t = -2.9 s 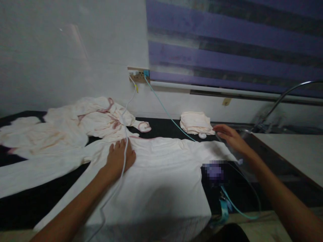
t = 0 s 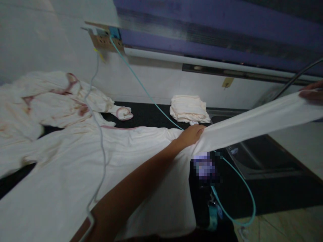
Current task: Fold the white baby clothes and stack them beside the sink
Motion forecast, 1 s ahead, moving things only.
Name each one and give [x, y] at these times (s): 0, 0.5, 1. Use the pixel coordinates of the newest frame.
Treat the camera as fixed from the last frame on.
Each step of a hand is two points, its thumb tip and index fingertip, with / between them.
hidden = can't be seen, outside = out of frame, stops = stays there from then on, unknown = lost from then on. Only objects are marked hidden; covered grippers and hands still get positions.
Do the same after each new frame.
white long-sleeved baby garment with pink trim: [114, 171] [115, 172] [108, 176]
left hand: [203, 129]/[207, 131] [207, 126]/[209, 122] [232, 76]/[247, 69]

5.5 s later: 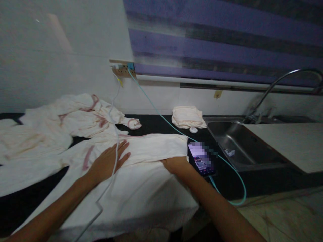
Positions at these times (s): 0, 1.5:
right hand: [162, 158]/[161, 153] [164, 144]/[164, 144]

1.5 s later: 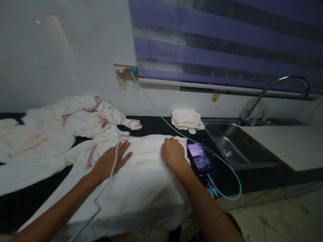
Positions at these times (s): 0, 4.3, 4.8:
white long-sleeved baby garment with pink trim: [139, 180] [136, 179] [130, 182]
right hand: [165, 144]/[165, 144] [56, 173]/[70, 158] unknown

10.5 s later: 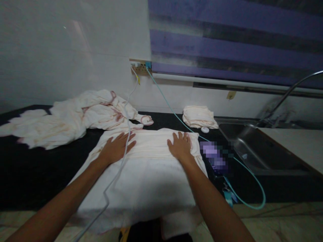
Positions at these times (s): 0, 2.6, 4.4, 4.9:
white long-sleeved baby garment with pink trim: [147, 173] hidden [133, 199] [142, 166]

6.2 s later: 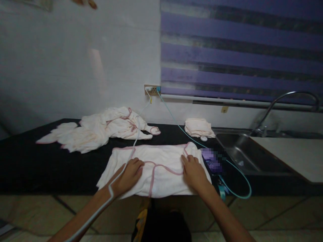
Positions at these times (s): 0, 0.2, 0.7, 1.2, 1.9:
left hand: [143, 169]/[145, 171] [148, 167]/[153, 161] [159, 156]/[158, 153] [158, 160]/[158, 151] [155, 159]/[156, 150]
right hand: [187, 168]/[182, 158] [191, 171]/[181, 155] [182, 161]/[184, 157] [165, 155]/[169, 143] [169, 158]/[171, 158]

